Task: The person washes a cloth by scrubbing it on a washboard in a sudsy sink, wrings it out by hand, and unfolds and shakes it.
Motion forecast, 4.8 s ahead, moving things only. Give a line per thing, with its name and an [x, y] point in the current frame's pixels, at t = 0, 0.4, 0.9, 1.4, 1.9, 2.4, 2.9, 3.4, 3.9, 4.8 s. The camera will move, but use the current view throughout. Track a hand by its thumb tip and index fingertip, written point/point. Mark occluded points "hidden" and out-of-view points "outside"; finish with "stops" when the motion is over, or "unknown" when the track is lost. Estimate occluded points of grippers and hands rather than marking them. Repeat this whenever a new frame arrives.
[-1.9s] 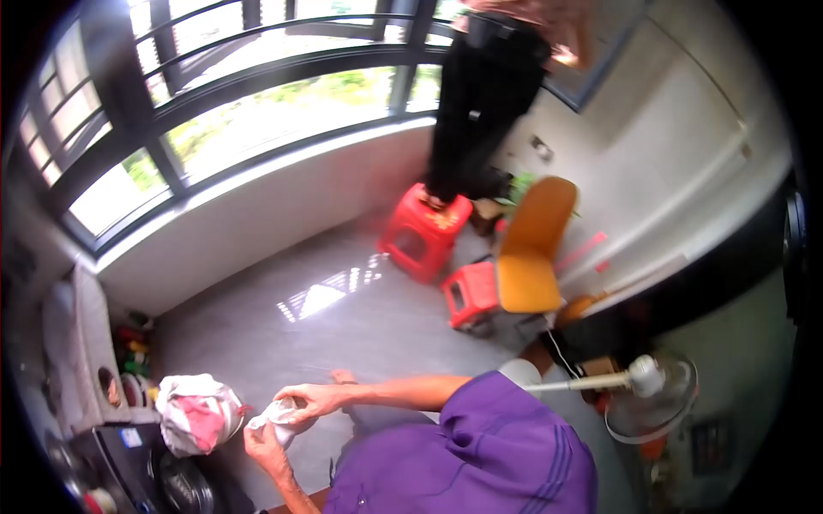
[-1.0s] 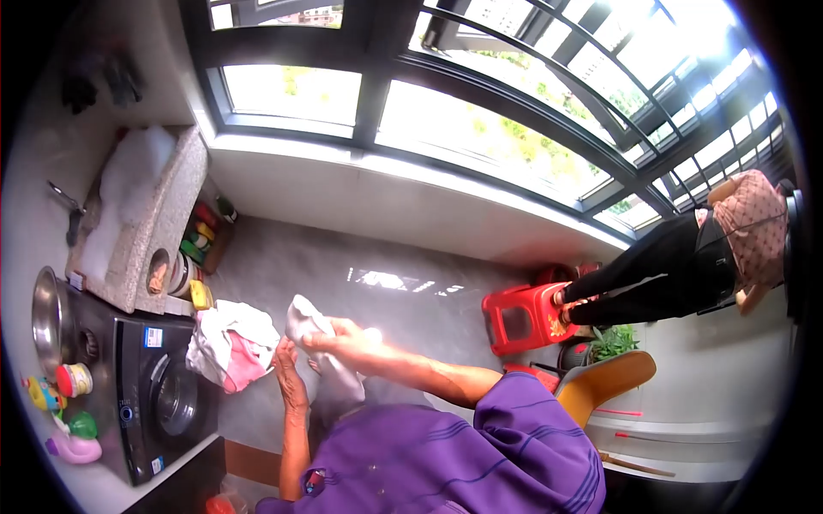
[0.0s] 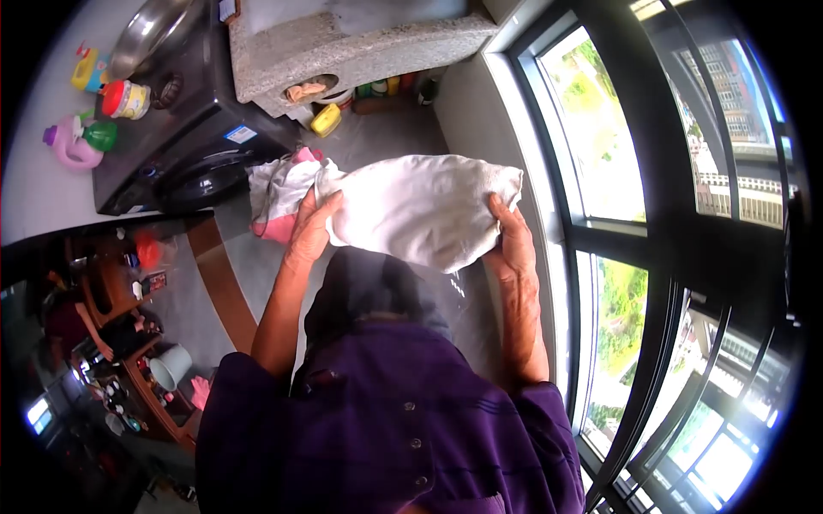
white cloth: [419, 209] [386, 140] [331, 49] outside [365, 23] outside outside [262, 17] [289, 35] [286, 30]
left hand: [338, 194]/[339, 174] [317, 146]/[318, 135] [263, 53]/[269, 52] outside [359, 24]/[357, 23] outside outside [234, 54]/[229, 40] [291, 65]/[291, 52] [294, 34]/[272, 23]
right hand: [495, 195]/[485, 182] [454, 120]/[449, 124] [410, 25]/[403, 31] outside [375, 42]/[378, 43] outside outside/[366, 0] outside [327, 2]/[323, 5] [283, 22]/[278, 19]

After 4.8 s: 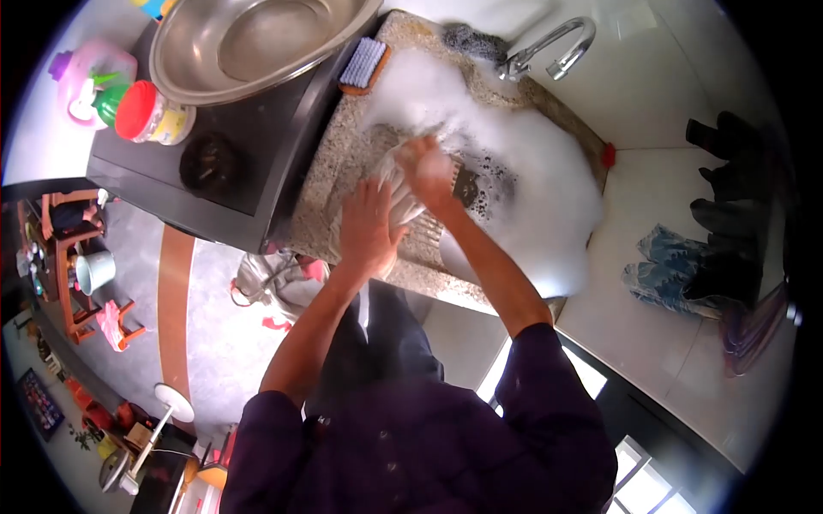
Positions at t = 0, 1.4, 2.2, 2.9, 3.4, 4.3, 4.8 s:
white cloth: [396, 193] [393, 195] [403, 188] [402, 177] [390, 182] [399, 190] [418, 173]
right hand: [403, 160]/[403, 148] [362, 172]/[367, 170] [389, 188]/[389, 188] [418, 133]/[421, 144] [389, 170]/[388, 167] [378, 183]/[381, 179] [492, 166]/[481, 176]

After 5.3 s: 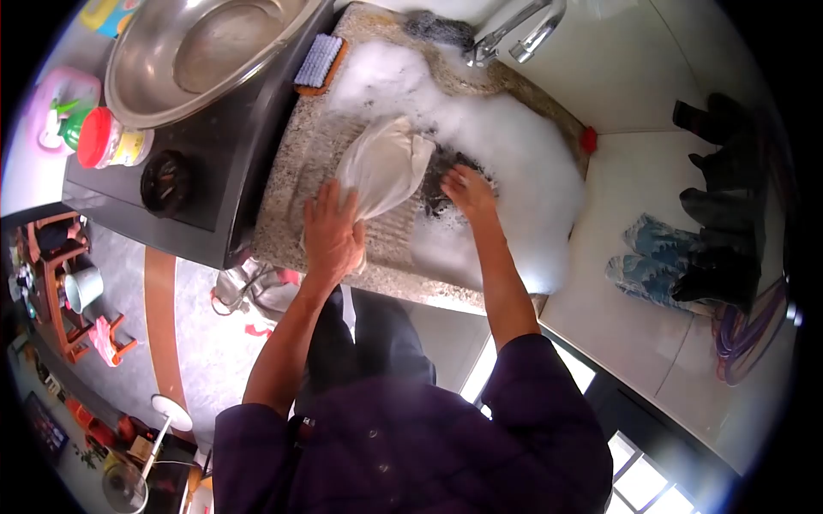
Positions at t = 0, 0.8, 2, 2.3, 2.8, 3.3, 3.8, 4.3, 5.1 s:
white cloth: [381, 172] [361, 183] [366, 202] [382, 178] [391, 207] [369, 204] [359, 200] [361, 194] [364, 193]
left hand: [359, 222]/[353, 192] [357, 237]/[349, 209] [362, 237]/[352, 205] [357, 228]/[339, 198] [387, 144]/[385, 138] [383, 257]/[354, 213] [363, 255]/[334, 216] [357, 254]/[341, 215] [361, 249]/[346, 210]
right hand: [462, 167]/[455, 165] [365, 134]/[375, 123] [348, 167]/[355, 159] [414, 113]/[417, 108] [407, 277]/[409, 246] [382, 147]/[398, 134] [370, 138]/[381, 137] [367, 131]/[370, 132] [350, 131]/[354, 133]

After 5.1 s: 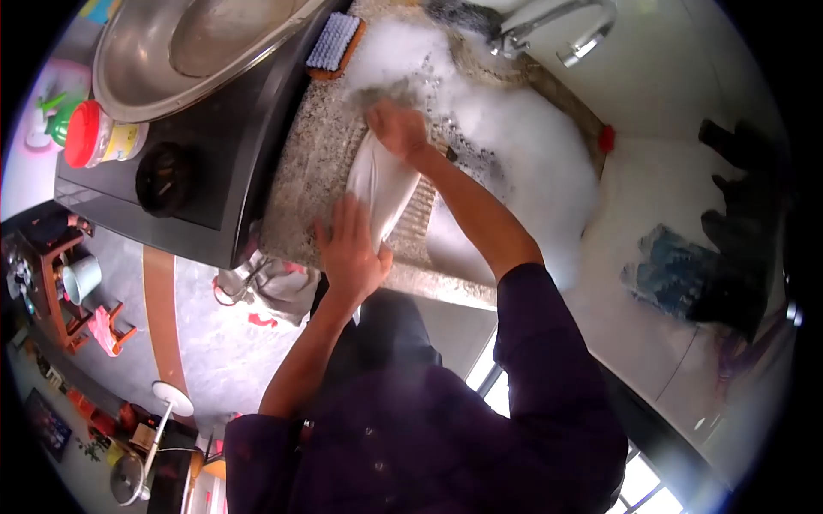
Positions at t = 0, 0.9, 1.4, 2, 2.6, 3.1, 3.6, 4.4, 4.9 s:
white cloth: [381, 186] [397, 174] [397, 175] [379, 206] [393, 178] [390, 184] [373, 208] [384, 227] [384, 219]
left hand: [378, 246]/[362, 205] [381, 242]/[368, 205] [382, 242]/[368, 205] [383, 243]/[368, 203] [376, 237]/[366, 221] [392, 263]/[384, 242] [380, 244]/[375, 216] stops
right hand: [366, 118]/[370, 120] [472, 149]/[462, 150] [454, 141]/[449, 134] [372, 182]/[375, 181] [403, 110]/[405, 103] [413, 123]/[423, 115] [371, 216]/[375, 205] [356, 188]/[364, 186] [368, 174]/[363, 168]

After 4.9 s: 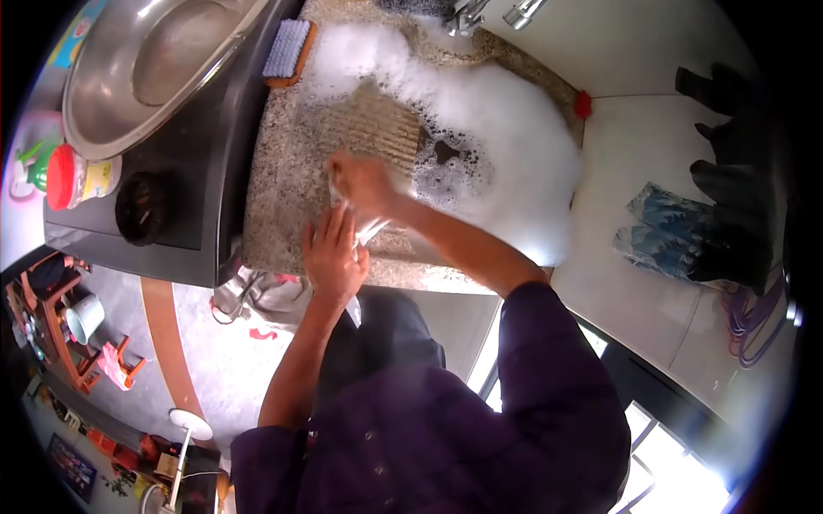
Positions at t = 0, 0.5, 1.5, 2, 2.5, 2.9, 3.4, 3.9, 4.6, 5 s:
white cloth: [360, 216] [365, 194] [378, 173] [368, 189] [373, 180] [386, 190] [360, 197] [354, 197] [353, 217] [365, 181]
left hand: [356, 242]/[351, 212] [357, 244]/[354, 215] [360, 242]/[354, 217] [365, 240]/[356, 219] [366, 243]/[357, 218] [332, 146]/[359, 122] [363, 244]/[327, 194] [348, 247]/[332, 204] [351, 249]/[343, 211] [349, 250]/[339, 210]
right hand: [338, 174]/[333, 169] [352, 133]/[348, 125] [443, 135]/[435, 134] [348, 126]/[358, 115] [370, 111]/[374, 106] [417, 198]/[415, 202] [381, 127]/[399, 115] [340, 145]/[348, 147] [337, 211]/[342, 205] [398, 117]/[408, 120]

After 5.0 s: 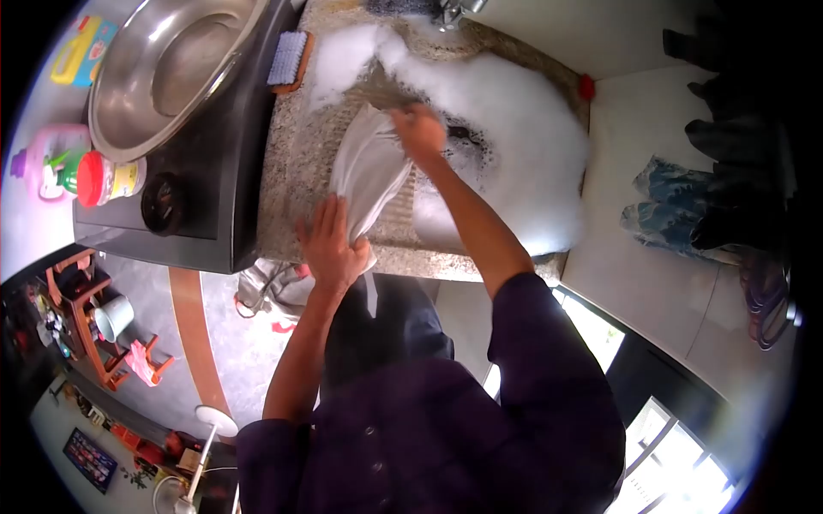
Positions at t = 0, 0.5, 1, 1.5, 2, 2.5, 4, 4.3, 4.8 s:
white cloth: [368, 173] [375, 166] [368, 169] [362, 187] [359, 189] [358, 209] [347, 196] [338, 204] [343, 208]
right hand: [397, 112]/[409, 115] [456, 121]/[443, 121] [374, 107]/[413, 113] [347, 129]/[351, 117] [346, 132]/[346, 131] [334, 185]/[333, 174] [336, 155]/[342, 159] [329, 188]/[335, 191] [336, 190]/[339, 188]

